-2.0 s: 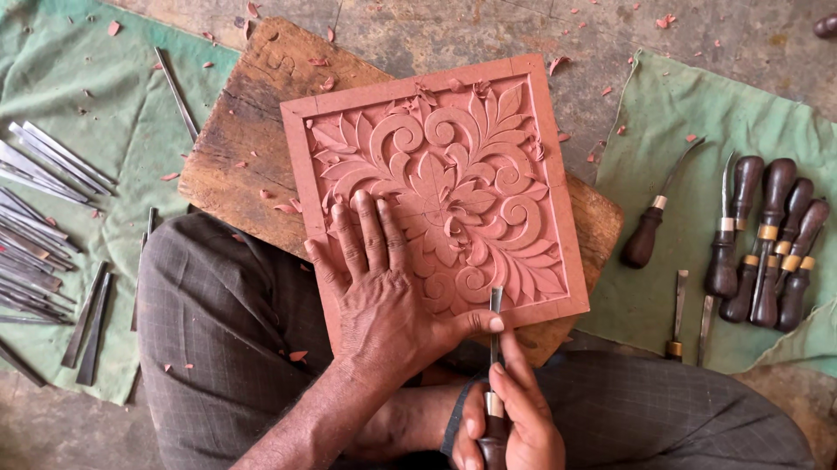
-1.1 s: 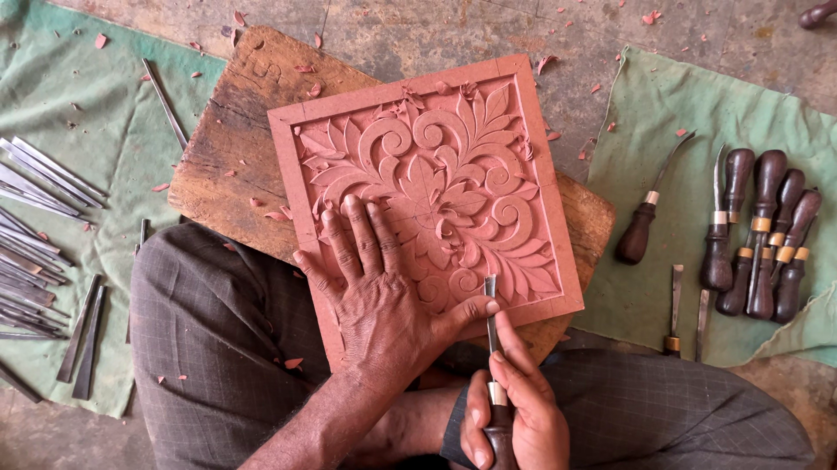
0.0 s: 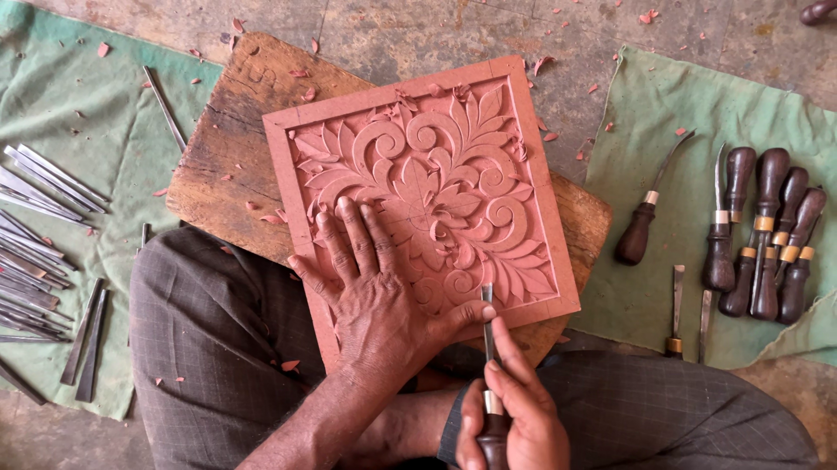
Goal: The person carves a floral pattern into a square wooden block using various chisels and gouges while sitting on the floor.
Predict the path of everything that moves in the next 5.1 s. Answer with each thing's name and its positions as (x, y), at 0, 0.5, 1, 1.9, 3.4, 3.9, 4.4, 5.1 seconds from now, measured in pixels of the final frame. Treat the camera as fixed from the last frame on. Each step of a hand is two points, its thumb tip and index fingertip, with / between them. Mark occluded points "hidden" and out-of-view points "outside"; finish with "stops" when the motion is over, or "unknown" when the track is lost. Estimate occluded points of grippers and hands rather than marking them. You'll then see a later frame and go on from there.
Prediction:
long chisel with dark wooden handle: (493, 399) (502, 380) (511, 385) (519, 377) (488, 390) (492, 396) (498, 397) (507, 393)
left hand: (489, 313)/(358, 211) (490, 298)/(357, 210) (491, 302)/(357, 213) (492, 292)/(358, 212) (487, 313)/(359, 213) (488, 316)/(360, 212) (491, 313)/(360, 214) (494, 307)/(359, 215)
right hand: (497, 368)/(493, 314) (504, 353)/(492, 299) (508, 357)/(492, 301) (515, 346)/(493, 295) (493, 362)/(488, 306) (493, 369)/(486, 309) (498, 369)/(490, 308) (506, 361)/(493, 301)

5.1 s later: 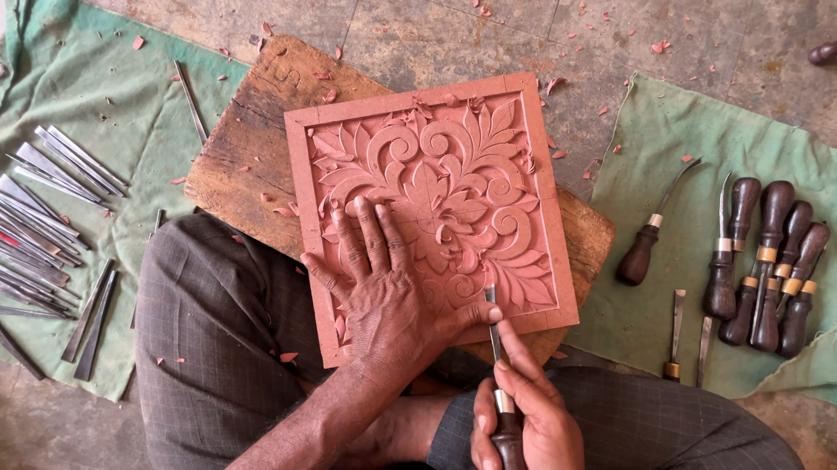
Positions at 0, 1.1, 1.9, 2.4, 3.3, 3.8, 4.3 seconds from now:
square pink carved wooden panel: (432, 219) (427, 223) (425, 221) (435, 222) (424, 202) stops
long chisel with dark wooden handle: (504, 399) (532, 376) (619, 255) (616, 310) (578, 381) (591, 363) (560, 396)
worn brown wooden support board: (258, 146) (258, 146) (253, 132) (296, 102) (275, 129) stops
left hand: (497, 312)/(373, 211) (494, 292)/(368, 203) (348, 222)/(258, 172) (360, 195)/(289, 131) (469, 322)/(328, 249) (466, 313)/(332, 250) (458, 311)/(335, 251)
right hand: (505, 367)/(496, 308) (531, 345)/(512, 291) (598, 242)/(597, 225) (596, 292)/(598, 276) (511, 345)/(478, 306) (520, 335)/(484, 307) (509, 353)/(472, 315)

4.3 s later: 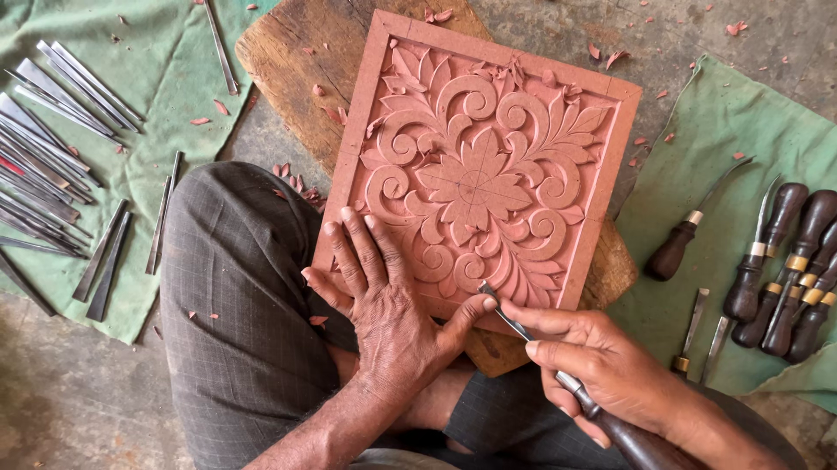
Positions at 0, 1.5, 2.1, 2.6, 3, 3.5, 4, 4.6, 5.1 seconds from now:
long chisel with dark wooden handle: (582, 396) (626, 354) (621, 352) (542, 403) (536, 395) (618, 364) (631, 341) (515, 405) (581, 396)
left hand: (490, 300)/(366, 222) (500, 308)/(366, 220) (497, 306)/(365, 219) (479, 299)/(369, 224) (471, 296)/(374, 221) (503, 308)/(369, 223) (502, 306)/(371, 224) (470, 290)/(375, 225) (495, 321)/(374, 227)
right hand: (536, 348)/(496, 301) (563, 326)/(512, 297) (552, 324)/(510, 300) (508, 353)/(487, 309) (519, 347)/(500, 290) (558, 329)/(514, 298) (562, 322)/(513, 297) (490, 352)/(483, 304) (547, 343)/(519, 287)

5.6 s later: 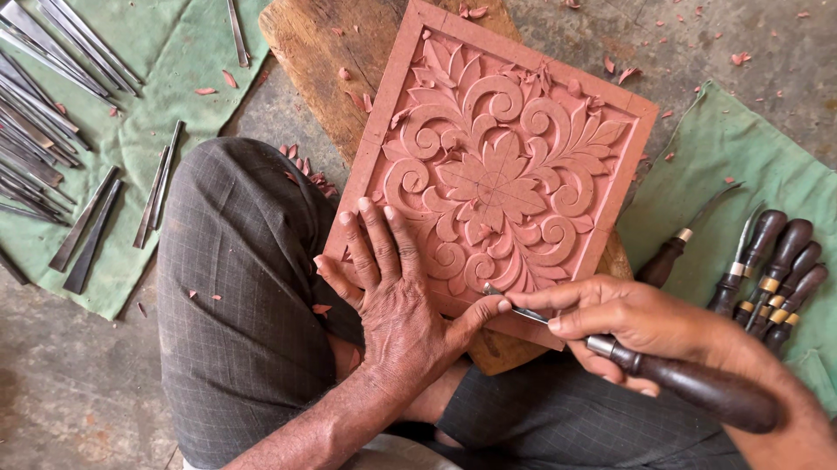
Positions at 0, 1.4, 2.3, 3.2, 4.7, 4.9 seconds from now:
square pink carved wooden panel: (488, 181) (493, 185) (493, 178) (508, 173) (509, 177) (509, 186)
long chisel with dark wooden handle: (621, 355) (569, 409) (614, 370) (470, 373) (515, 404) (542, 411)
left hand: (504, 308)/(385, 214) (504, 320)/(391, 214) (504, 303)/(390, 212) (461, 287)/(410, 219) (497, 301)/(387, 213) (501, 307)/(384, 215)
right hand: (561, 327)/(509, 299) (547, 360)/(523, 303) (549, 326)/(514, 304) (488, 317)/(490, 284) (507, 350)/(498, 298) (518, 355)/(504, 308)

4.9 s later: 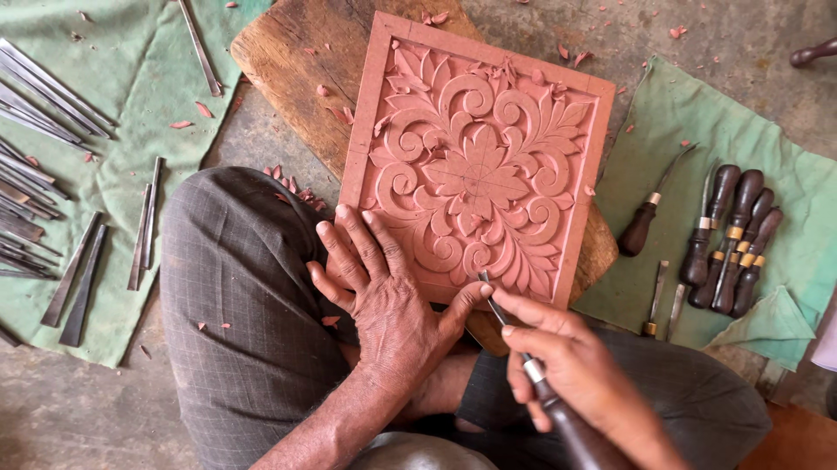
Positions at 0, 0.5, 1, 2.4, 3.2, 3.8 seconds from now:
long chisel with dark wooden handle: (538, 377) (526, 377) (522, 383) (511, 384) (503, 383) (538, 375)
left hand: (485, 287)/(362, 219) (480, 281)/(365, 215) (484, 295)/(363, 216) (479, 295)/(361, 219) (472, 291)/(364, 222) (427, 285)/(359, 200)
right hand: (507, 329)/(488, 290) (499, 324)/(485, 282) (506, 329)/(495, 275) (493, 336)/(483, 294) (485, 334)/(477, 292) (543, 319)/(557, 269)

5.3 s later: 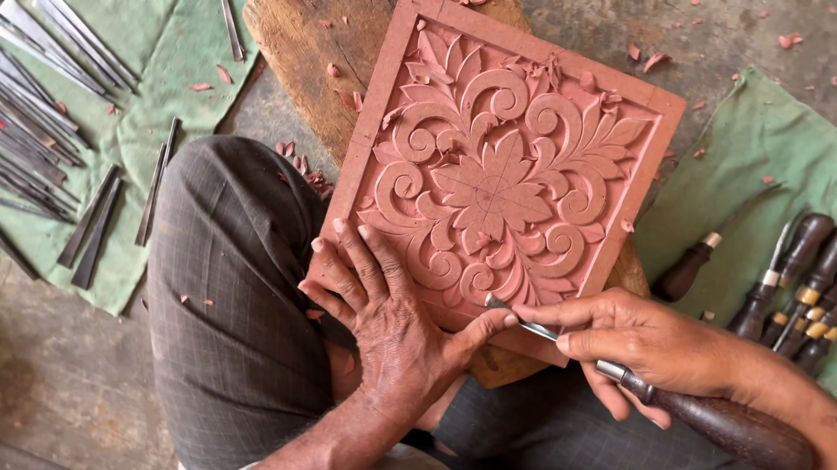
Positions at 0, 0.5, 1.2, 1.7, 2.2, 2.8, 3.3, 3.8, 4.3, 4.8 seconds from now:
long chisel with dark wooden handle: (630, 381) (633, 374) (530, 425) (601, 406) (617, 380) (504, 426) (583, 407) (500, 421) (542, 427) (512, 422)
left hand: (507, 322)/(365, 232) (503, 320)/(362, 233) (482, 310)/(365, 229) (503, 327)/(365, 230) (498, 321)/(365, 230) (460, 292)/(369, 226) (489, 314)/(371, 227) (470, 299)/(369, 228) (490, 317)/(372, 226) (478, 300)/(375, 225)
right hand: (569, 344)/(519, 312) (568, 339)/(515, 314) (506, 364)/(484, 314) (546, 352)/(508, 317) (553, 339)/(509, 314) (495, 363)/(491, 309) (533, 352)/(498, 312) (483, 353)/(476, 305) (512, 360)/(497, 306) (491, 352)/(488, 298)

